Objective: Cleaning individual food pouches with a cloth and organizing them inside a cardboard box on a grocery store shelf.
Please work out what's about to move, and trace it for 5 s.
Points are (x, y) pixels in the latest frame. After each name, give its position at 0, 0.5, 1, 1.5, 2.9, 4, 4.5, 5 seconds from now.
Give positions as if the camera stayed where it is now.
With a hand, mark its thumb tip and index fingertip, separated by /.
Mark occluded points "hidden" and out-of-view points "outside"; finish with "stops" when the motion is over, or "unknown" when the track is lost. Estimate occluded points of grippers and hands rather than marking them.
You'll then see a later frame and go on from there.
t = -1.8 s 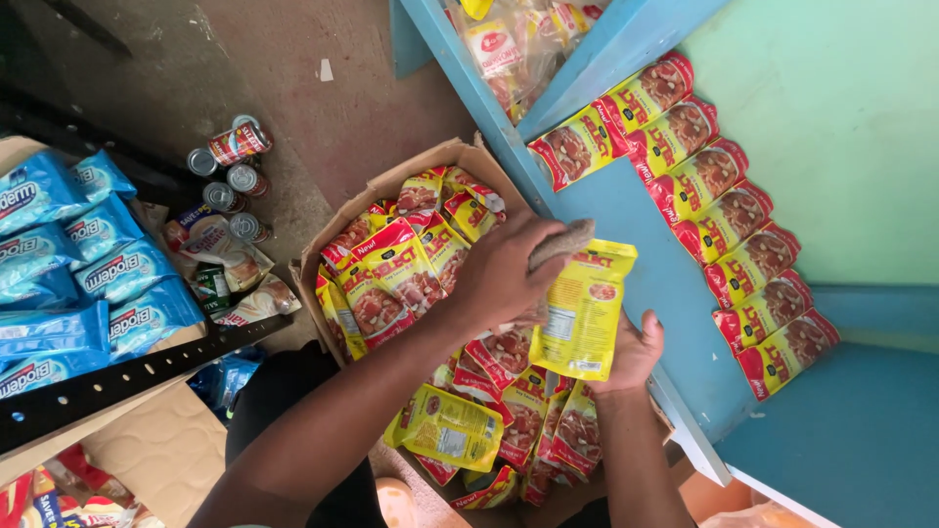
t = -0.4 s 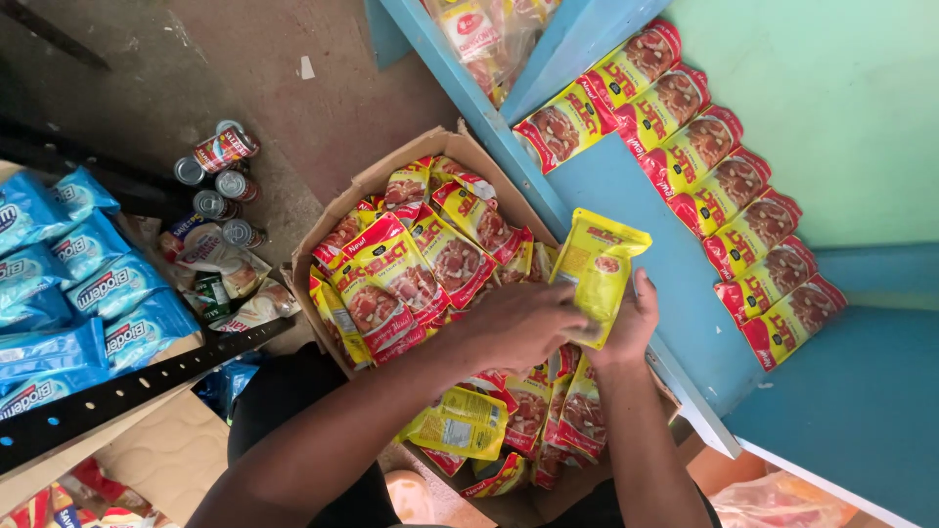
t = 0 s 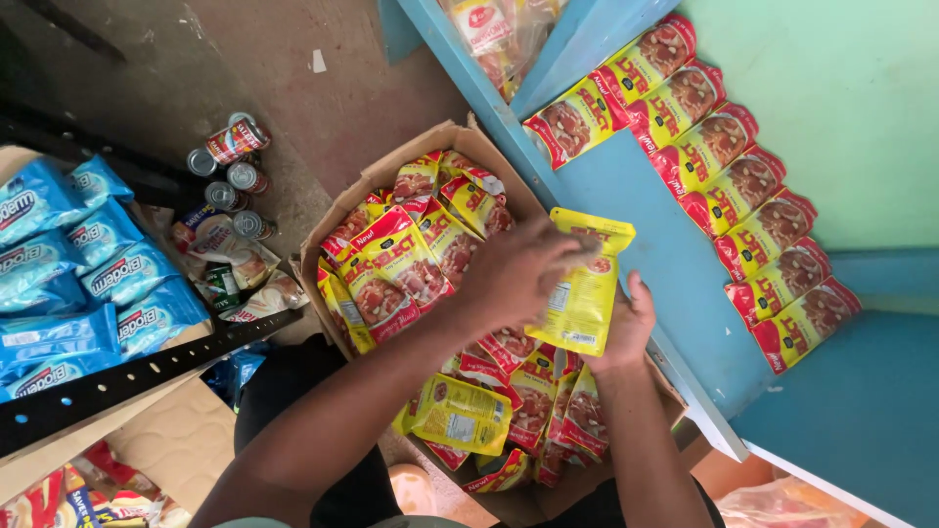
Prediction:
yellow and red Select sauce pouch: (582, 282) (591, 288) (582, 289) (586, 285) (580, 291) (548, 286) (551, 282) (606, 255)
grey-brown cleaning cloth: (575, 252) (573, 226) (532, 218) (506, 250) (530, 289) (546, 228) (546, 243) (508, 229)
left hand: (566, 264)/(589, 242) (551, 248)/(575, 219) (525, 228)/(534, 212) (521, 220)/(521, 198) (561, 259)/(564, 246) (541, 230)/(550, 217) (533, 249)/(544, 232) (518, 181)/(512, 158)
right hand: (638, 282)/(595, 256) (644, 293)/(605, 269) (588, 307)/(591, 267) (601, 297)/(597, 267) (597, 277)/(598, 254) (541, 310)/(538, 276) (542, 309)/(540, 270) (613, 287)/(617, 245)

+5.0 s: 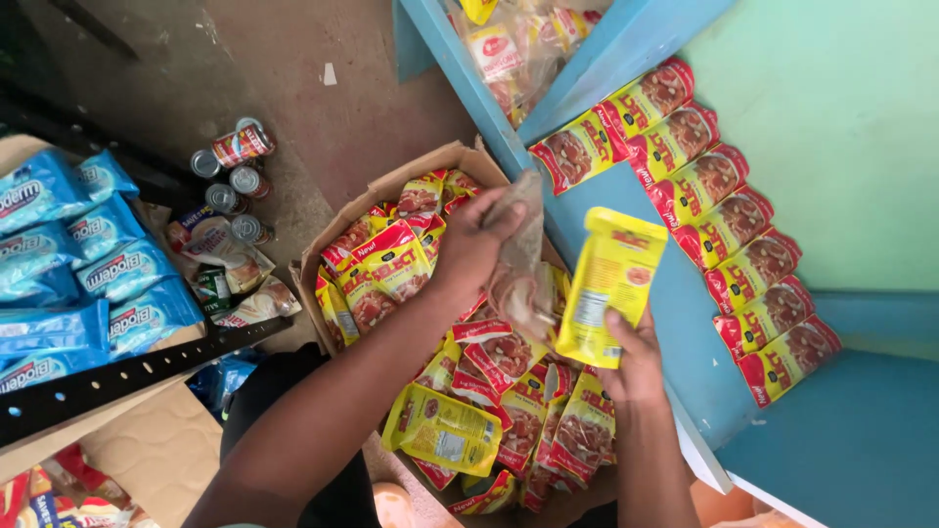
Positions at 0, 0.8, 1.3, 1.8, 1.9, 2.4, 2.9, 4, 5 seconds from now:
yellow and red Select sauce pouch: (609, 287) (585, 308) (587, 300) (575, 311) (575, 299) (577, 316) (579, 311) (606, 312) (586, 323)
grey-brown cleaning cloth: (519, 257) (536, 262) (615, 365) (587, 303) (598, 329) (551, 262) (584, 305) (546, 275) (570, 258)
left hand: (532, 212)/(527, 191) (549, 243)/(555, 214) (605, 381)/(625, 364) (574, 325)/(593, 292) (582, 340)/(602, 317) (549, 265)/(557, 242) (569, 313)/(586, 291) (543, 275)/(563, 258) (551, 273)/(575, 251)
right hand: (615, 318)/(620, 279) (665, 308)/(579, 279) (652, 308)/(584, 278) (650, 314)/(583, 294) (662, 308)/(614, 320) (661, 320)/(576, 284) (662, 320)/(583, 291) (661, 335)/(608, 290) (649, 340)/(615, 286)

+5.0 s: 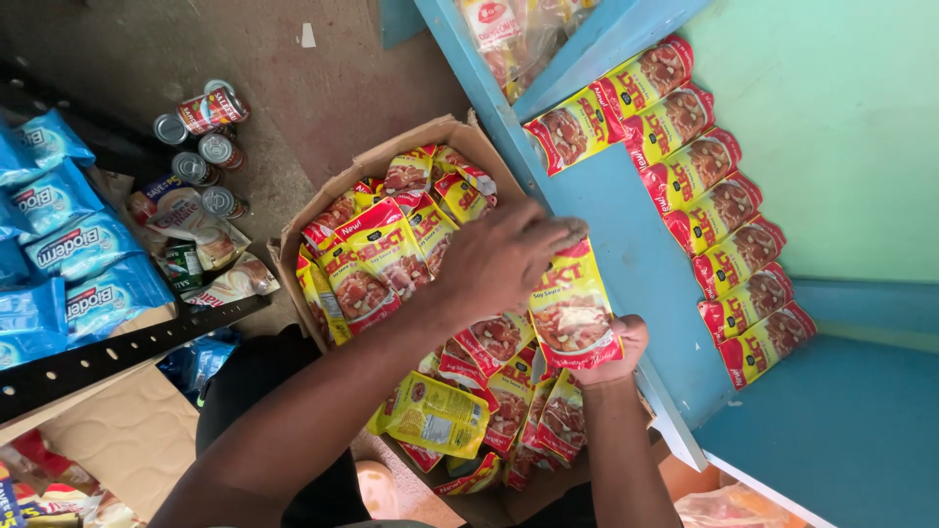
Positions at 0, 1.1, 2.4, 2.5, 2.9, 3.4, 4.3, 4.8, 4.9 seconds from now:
yellow and red Select sauce pouch: (572, 301) (590, 289) (576, 303) (577, 305) (583, 293) (560, 303) (573, 296) stops
grey-brown cleaning cloth: (563, 235) (513, 336) (512, 327) (514, 327) (567, 271) (527, 265) (530, 290) stops
left hand: (542, 250)/(568, 228) (570, 273)/(571, 264) (567, 267)/(573, 262) (569, 271)/(577, 261) (592, 284)/(592, 239) (552, 228)/(553, 203) (554, 284)/(548, 268) (551, 283)/(543, 266) (554, 291)/(546, 273)
right hand: (635, 319)/(603, 263) (598, 299)/(602, 267) (575, 302)/(580, 275) (580, 300)/(579, 272) (576, 294)/(577, 271) (564, 313)/(571, 273) stops

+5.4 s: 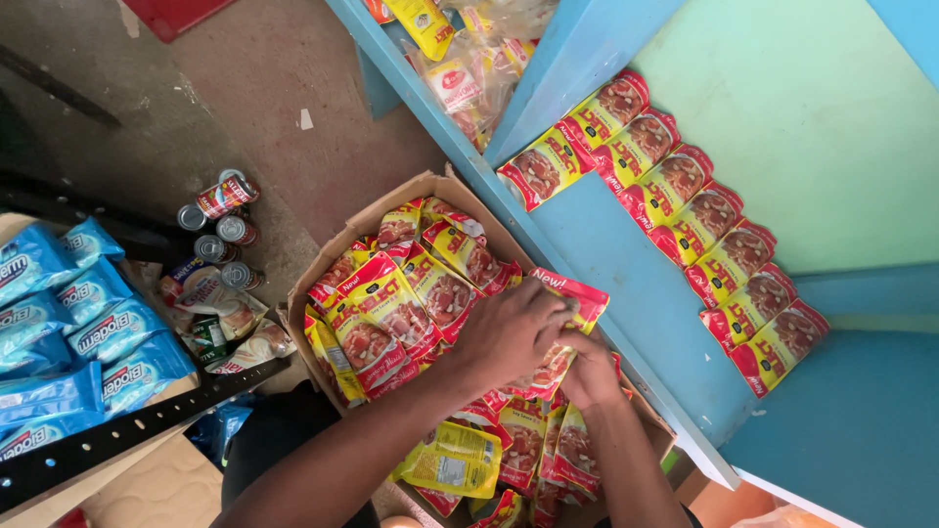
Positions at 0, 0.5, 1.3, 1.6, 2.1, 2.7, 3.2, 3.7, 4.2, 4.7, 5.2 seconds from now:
yellow and red Select sauce pouch: (560, 330) (555, 332) (573, 322) (623, 307) (622, 321) (673, 316) (763, 279) (702, 292) (605, 350) (587, 355) (574, 336)
grey-brown cleaning cloth: (563, 308) (555, 299) (516, 287) (532, 337) (524, 321) (523, 290) (545, 440) (524, 348) (626, 331) (592, 326) (621, 385)
left hand: (553, 318)/(555, 309) (539, 311)/(551, 296) (528, 255)/(532, 240) (538, 290)/(542, 276) (526, 263)/(523, 259) (534, 261)/(524, 220) (537, 395)/(556, 412) (522, 351)/(514, 286) (617, 371)/(650, 316) (593, 352)/(608, 312) (607, 406)/(637, 386)
right hand: (558, 341)/(558, 307) (559, 347)/(557, 310) (587, 327)/(586, 297) (689, 306)/(642, 265) (655, 323)/(628, 280) (704, 317)/(688, 268) (783, 284)/(779, 237) (763, 291)/(701, 236) (660, 341)/(594, 310) (642, 340)/(578, 322) (646, 348)/(581, 333)

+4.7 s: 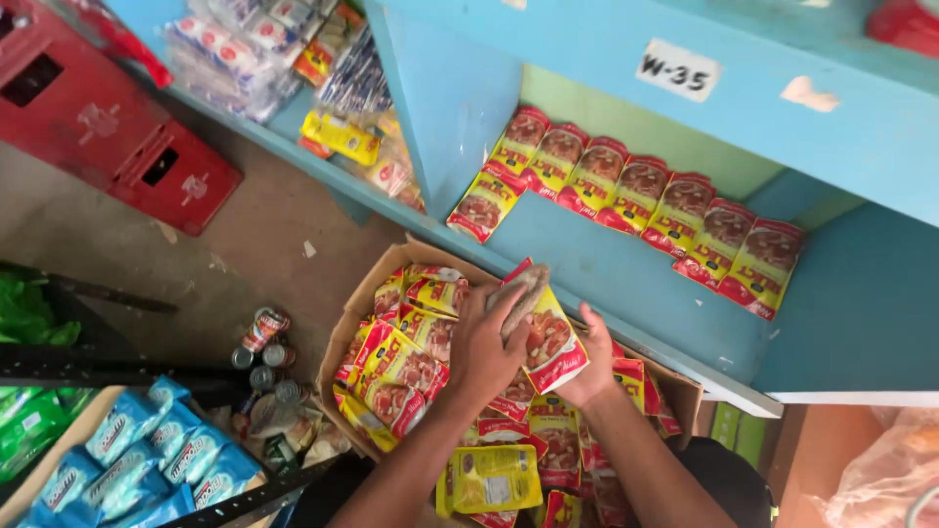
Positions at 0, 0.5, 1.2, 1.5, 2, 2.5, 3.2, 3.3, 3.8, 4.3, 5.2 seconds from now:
yellow and red Select sauce pouch: (546, 331) (543, 322) (535, 354) (531, 331) (583, 315) (568, 323) (606, 309) (597, 310) (543, 320) (536, 312) (561, 332)
grey-brown cleaning cloth: (519, 301) (554, 339) (516, 322) (534, 339) (510, 347) (532, 379) (541, 380) (521, 361) (522, 348) (525, 390) (516, 315)
left hand: (530, 322)/(527, 284) (549, 361)/(566, 335) (513, 338)/(521, 307) (531, 360)/(541, 327) (502, 331)/(493, 300) (523, 346)/(517, 338) (548, 367)/(543, 346) (525, 339)/(519, 323) (542, 331)/(520, 309) (524, 328)/(515, 294) (512, 338)/(514, 303)
right hand: (584, 301)/(531, 307) (608, 311)/(548, 318) (586, 323)/(516, 328) (596, 320)/(529, 318) (657, 316)/(581, 288) (629, 330)/(571, 306) (668, 315)/(614, 278) (660, 309)/(605, 273) (555, 320)/(535, 277) (598, 306)/(555, 303) (564, 357)/(559, 320)

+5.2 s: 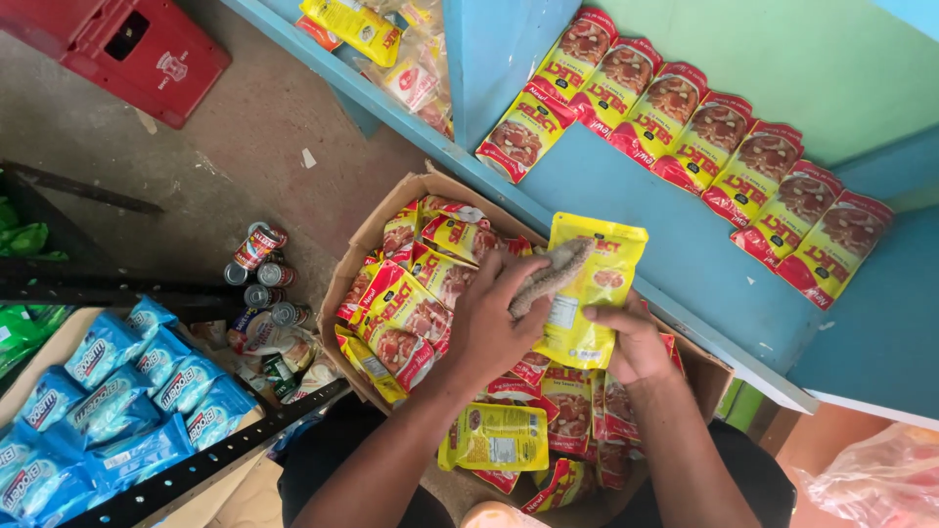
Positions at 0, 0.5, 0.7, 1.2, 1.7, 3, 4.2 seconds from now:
yellow and red Select sauce pouch: (590, 290) (593, 285) (610, 278) (604, 280) (564, 302) (556, 314) (657, 273)
grey-brown cleaning cloth: (549, 276) (553, 287) (556, 308) (550, 299) (526, 267) (539, 279) (575, 324)
left hand: (541, 301)/(547, 261) (543, 314)/(551, 275) (543, 326)/(554, 290) (538, 314)/(546, 281) (519, 282)/(521, 245) (535, 315)/(555, 262) (565, 353)/(586, 299)
right hand: (591, 319)/(588, 277) (657, 278)/(596, 257) (677, 274)/(612, 245) (673, 281)/(608, 250) (627, 297)/(572, 278) (611, 283)/(554, 267) (687, 266)/(671, 240)

